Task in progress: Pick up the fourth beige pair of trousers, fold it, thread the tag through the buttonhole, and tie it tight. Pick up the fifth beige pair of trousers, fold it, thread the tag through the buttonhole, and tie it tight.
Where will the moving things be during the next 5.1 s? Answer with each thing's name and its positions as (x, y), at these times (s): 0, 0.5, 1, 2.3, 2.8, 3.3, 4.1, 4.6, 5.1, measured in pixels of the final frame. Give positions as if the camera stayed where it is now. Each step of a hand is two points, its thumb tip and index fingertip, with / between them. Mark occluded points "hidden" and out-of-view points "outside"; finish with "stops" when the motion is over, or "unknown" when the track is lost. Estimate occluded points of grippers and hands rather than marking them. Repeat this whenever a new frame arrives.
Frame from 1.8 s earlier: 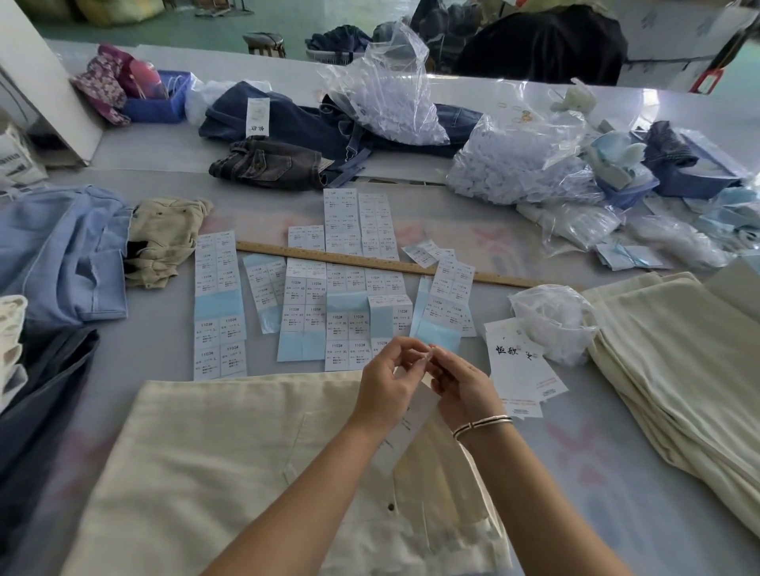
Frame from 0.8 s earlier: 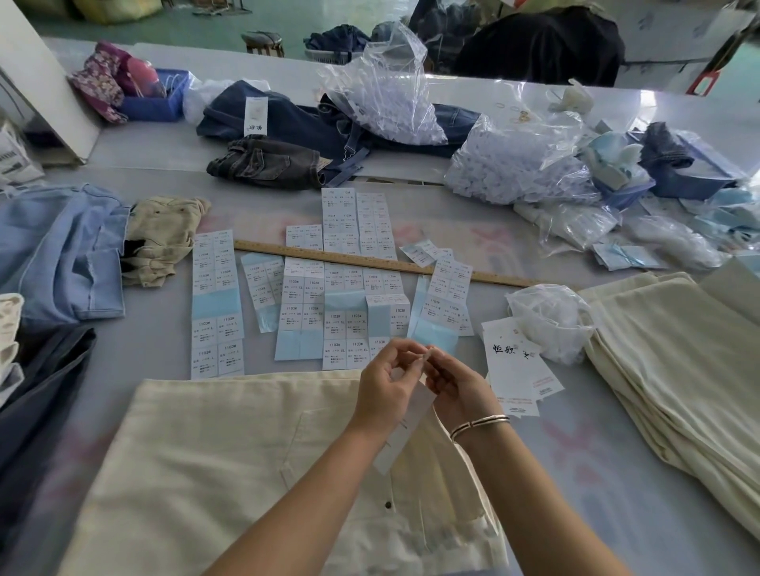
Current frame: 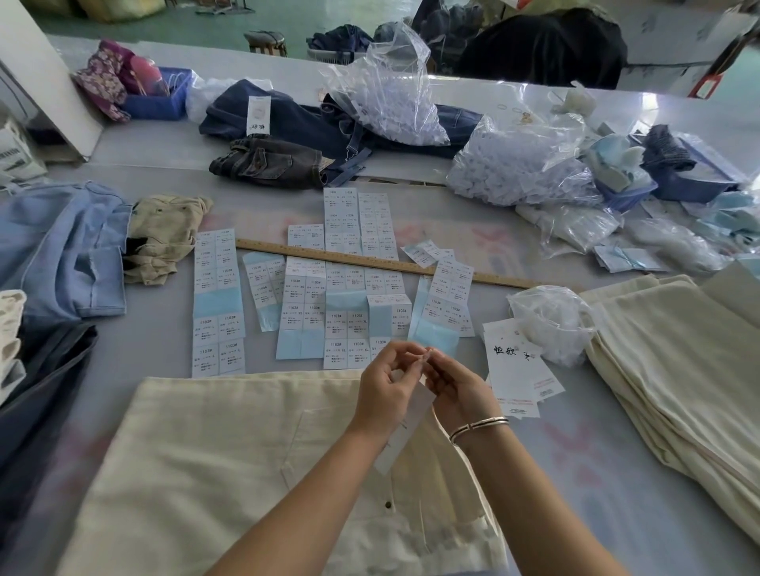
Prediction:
beige trousers: (285, 479) (285, 479) (270, 498) hidden (675, 400) stops
beige trousers: (9, 318) (9, 318) (9, 318) (9, 318) (9, 318) outside outside hidden hidden
left hand: (424, 359)/(426, 354) (434, 362)/(426, 354) (134, 461)/(87, 467) (276, 324)/(298, 331) (233, 363)/(245, 367) outside outside unknown
right hand: (429, 355)/(422, 353) (432, 364)/(426, 360) (451, 384)/(456, 356) unknown

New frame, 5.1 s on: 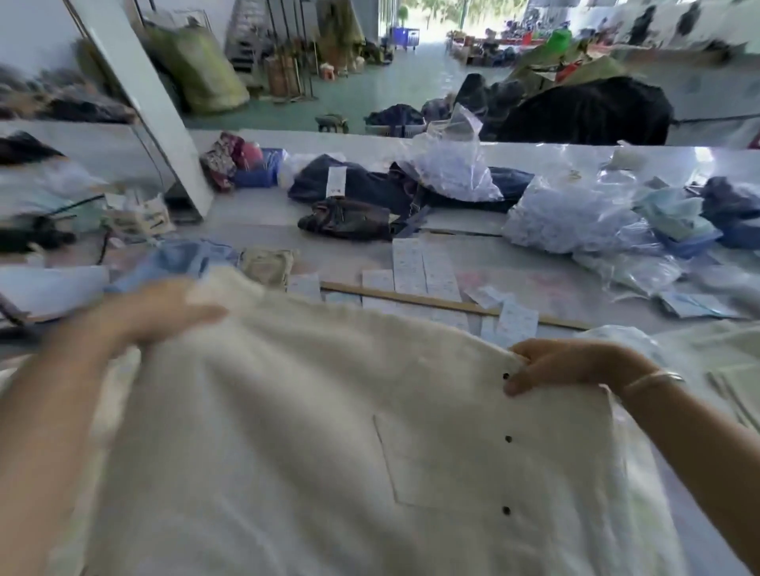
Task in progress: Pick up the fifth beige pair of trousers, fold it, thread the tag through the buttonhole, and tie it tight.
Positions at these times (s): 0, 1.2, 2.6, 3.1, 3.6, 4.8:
beige trousers: hidden (379, 465) (378, 478) (372, 479) (362, 480) (362, 480)

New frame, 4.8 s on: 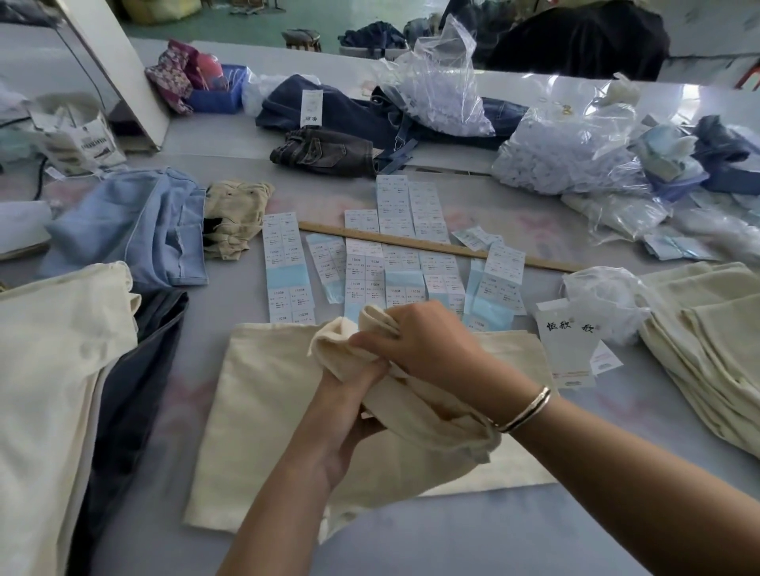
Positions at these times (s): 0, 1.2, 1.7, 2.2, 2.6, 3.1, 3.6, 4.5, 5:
white hang tag: (568, 341) (568, 341) (568, 341) (582, 336) (591, 341) (405, 332) (362, 354) (362, 349) (362, 345)
small white label sticker: hidden hidden hidden hidden hidden hidden (358, 289) (356, 287) (403, 234)
left hand: (398, 356)/(382, 332) (436, 364)/(433, 343) (471, 453)/(462, 388) (462, 460)/(458, 399) (463, 460)/(457, 396) (392, 325)/(411, 334) (358, 335)/(357, 319) (357, 335)/(361, 316) (353, 329)/(354, 322)
right hand: (346, 336)/(397, 349) (430, 310)/(423, 341) (573, 387)/(562, 373) (611, 390)/(606, 382) (595, 362)/(603, 377) (408, 382)/(411, 373) (356, 302)/(351, 293) (353, 299)/(357, 300) (404, 231)/(404, 231)

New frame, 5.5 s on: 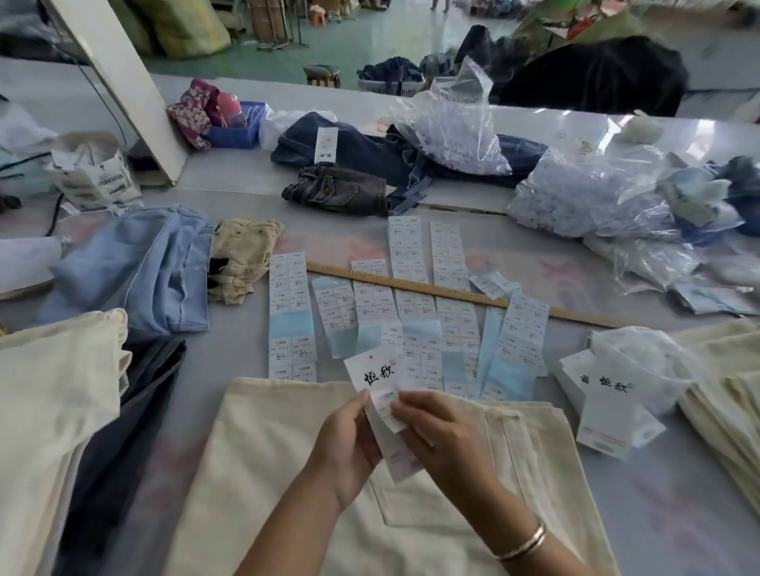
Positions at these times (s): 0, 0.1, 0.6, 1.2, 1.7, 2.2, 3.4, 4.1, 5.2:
white hang tag: (387, 410) (402, 420) (465, 455) (504, 432) (536, 437) (473, 471) (489, 506) (482, 511) (489, 522)
small white label sticker: (389, 407) (405, 420) (465, 457) (504, 436) (538, 440) (474, 474) (481, 510) (475, 513) hidden
thin white tag string: hidden hidden hidden hidden (648, 367) (507, 417) (551, 498) (553, 501) (514, 454)
left hand: (371, 390)/(401, 387) (389, 398)/(419, 399) (458, 440)/(475, 440) (497, 424)/(509, 420) (530, 405)/(547, 411) (483, 421)/(508, 423) (517, 440)/(497, 484) (517, 451)/(491, 478) (504, 454)/(483, 488)
right hand: (399, 423)/(395, 405) (414, 441)/(409, 423) (530, 558)/(509, 525) (648, 369)/(657, 365) (650, 342)/(648, 350) (505, 406)/(485, 422) (530, 466)/(530, 472) (543, 479)/(533, 488) (512, 460)/(503, 461)

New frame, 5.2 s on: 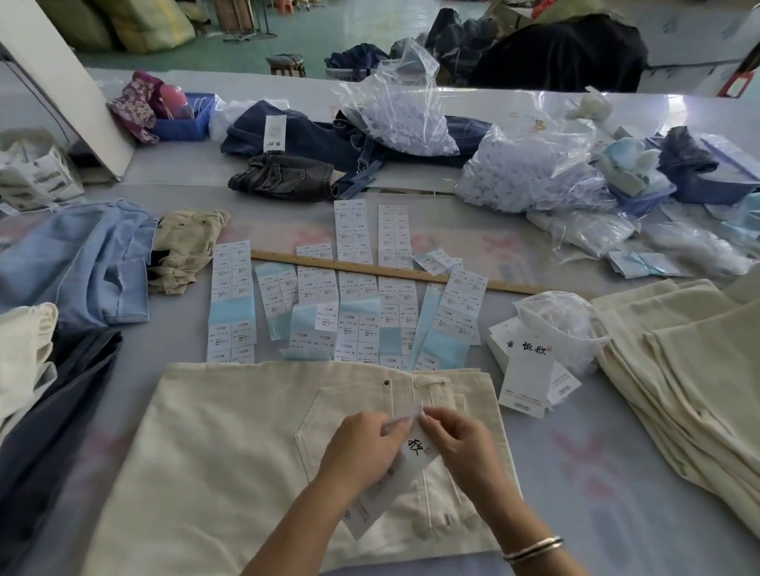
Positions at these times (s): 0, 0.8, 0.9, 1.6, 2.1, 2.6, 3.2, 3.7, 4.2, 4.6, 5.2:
white hang tag: (392, 475) (458, 480) (459, 478) (463, 470) (472, 444) (454, 439) (434, 444) (420, 433) (397, 436) (402, 427) (408, 424)
small white label sticker: hidden (456, 480) (458, 475) (465, 458) (470, 446) hidden hidden hidden hidden hidden hidden
thin white tag string: (419, 412) (440, 394) (438, 389) (430, 383) (438, 378) (454, 365) (443, 362) (443, 364) (438, 365) stops
left hand: (410, 413)/(392, 446) (434, 372)/(430, 372) (435, 371)/(433, 372) (424, 372)/(428, 375) (424, 356)/(427, 360) (460, 371)/(461, 376) (445, 375)/(450, 379) (439, 364)/(443, 369) (439, 370)/(430, 362) (436, 371)/(419, 363) (432, 371)/(414, 363)
right hand: (417, 417)/(407, 419) (433, 399)/(428, 409) (430, 394)/(427, 405) (427, 384)/(419, 394) (470, 382)/(471, 354) (456, 356)/(452, 328) (448, 358)/(442, 346) (444, 366)/(447, 347) (443, 363)/(449, 351) (438, 368)/(450, 359) (437, 365)/(448, 362)

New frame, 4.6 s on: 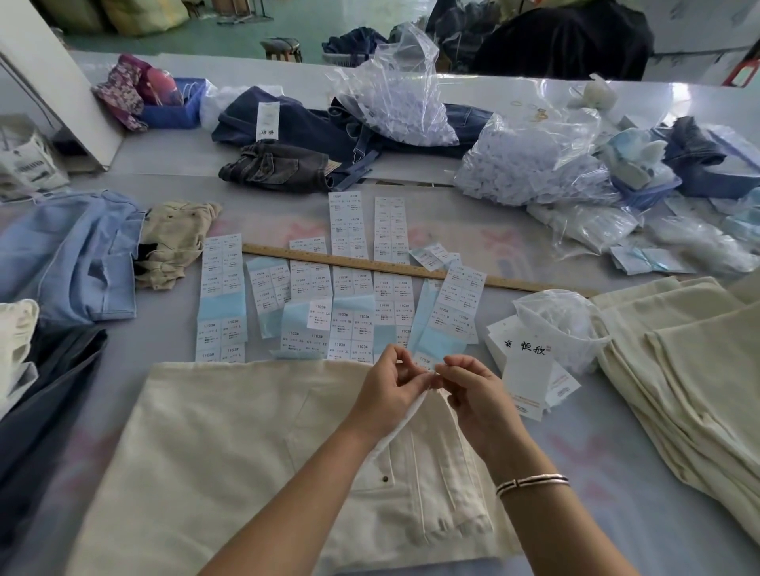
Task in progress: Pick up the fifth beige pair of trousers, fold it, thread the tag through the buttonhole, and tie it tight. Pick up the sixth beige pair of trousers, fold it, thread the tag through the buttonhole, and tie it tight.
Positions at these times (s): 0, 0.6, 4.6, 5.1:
beige trousers: (15, 333) (15, 333) hidden (315, 475)

